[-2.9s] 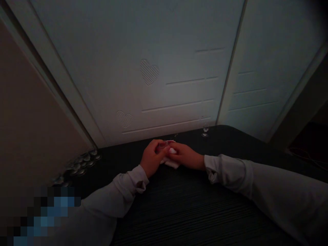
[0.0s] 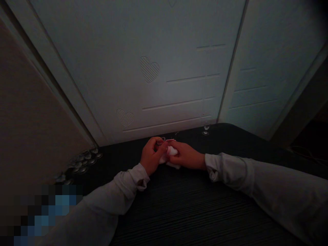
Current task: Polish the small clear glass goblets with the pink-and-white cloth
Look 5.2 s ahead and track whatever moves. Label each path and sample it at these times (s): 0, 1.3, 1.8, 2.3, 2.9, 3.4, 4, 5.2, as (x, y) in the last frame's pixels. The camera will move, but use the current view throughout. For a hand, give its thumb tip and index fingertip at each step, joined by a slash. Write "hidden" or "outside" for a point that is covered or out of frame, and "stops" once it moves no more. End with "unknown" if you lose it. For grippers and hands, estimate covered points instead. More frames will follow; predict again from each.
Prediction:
left hand: (166, 144)/(164, 144) (165, 143)/(164, 144) (165, 143)/(165, 143) (163, 141)/(163, 143) (161, 139)/(163, 142) (157, 138)/(160, 147) (157, 138)/(159, 147) (159, 138)/(159, 145)
right hand: (168, 158)/(162, 148) (169, 154)/(169, 152) (169, 150)/(172, 149) (167, 150)/(170, 147) (165, 148)/(166, 148) (165, 155)/(167, 157) (164, 160)/(160, 161) (169, 155)/(164, 154)

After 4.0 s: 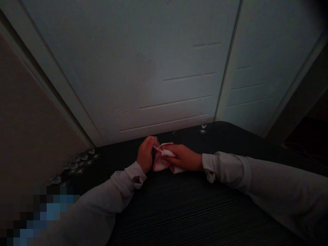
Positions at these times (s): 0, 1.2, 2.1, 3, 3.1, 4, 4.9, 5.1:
pink-and-white cloth: (166, 159) (167, 153) (172, 145) (174, 144) stops
small clear glass goblet: (157, 148) (159, 148) (168, 144) (178, 120) (185, 108) (213, 120) (210, 126) (210, 126)
left hand: (154, 137)/(157, 147) (157, 137)/(157, 144) (172, 150)/(168, 147) (170, 148)/(174, 154) (171, 149)/(174, 154) (172, 150)/(173, 157) stops
right hand: (162, 159)/(158, 160) (167, 154)/(161, 153) (172, 137)/(169, 138) (176, 115)/(178, 118) (184, 104)/(186, 105) (211, 118)/(213, 117) (209, 130)/(211, 128) (209, 131)/(210, 128)

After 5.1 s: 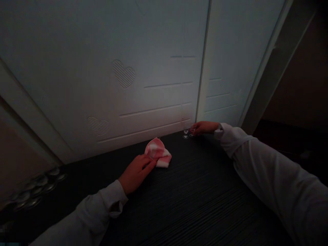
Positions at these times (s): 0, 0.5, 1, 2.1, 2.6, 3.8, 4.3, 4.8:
pink-and-white cloth: (158, 152) (158, 152) (158, 152) (155, 153) (155, 153) (148, 160) stops
left hand: (155, 162)/(156, 169) (156, 162)/(156, 168) (156, 162)/(156, 169) (156, 164)/(150, 168) (152, 162)/(149, 166) (127, 154)/(126, 151) (67, 158)/(60, 160) (54, 170)/(53, 171)
right hand: (191, 136)/(193, 134) (192, 137)/(191, 134) (190, 137)/(190, 134) (192, 134)/(188, 131) (180, 113)/(176, 112) (151, 160)/(151, 163) stops

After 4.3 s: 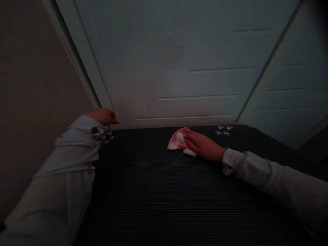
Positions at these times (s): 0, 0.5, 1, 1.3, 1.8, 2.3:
small clear glass goblet: (109, 133) (110, 134) (115, 134) (123, 134) (135, 135) (135, 136)
left hand: (119, 123)/(115, 123) (111, 129)/(110, 129) (117, 130)/(116, 128) (124, 131)/(123, 128) (135, 133)/(136, 127) (131, 135)/(135, 131)

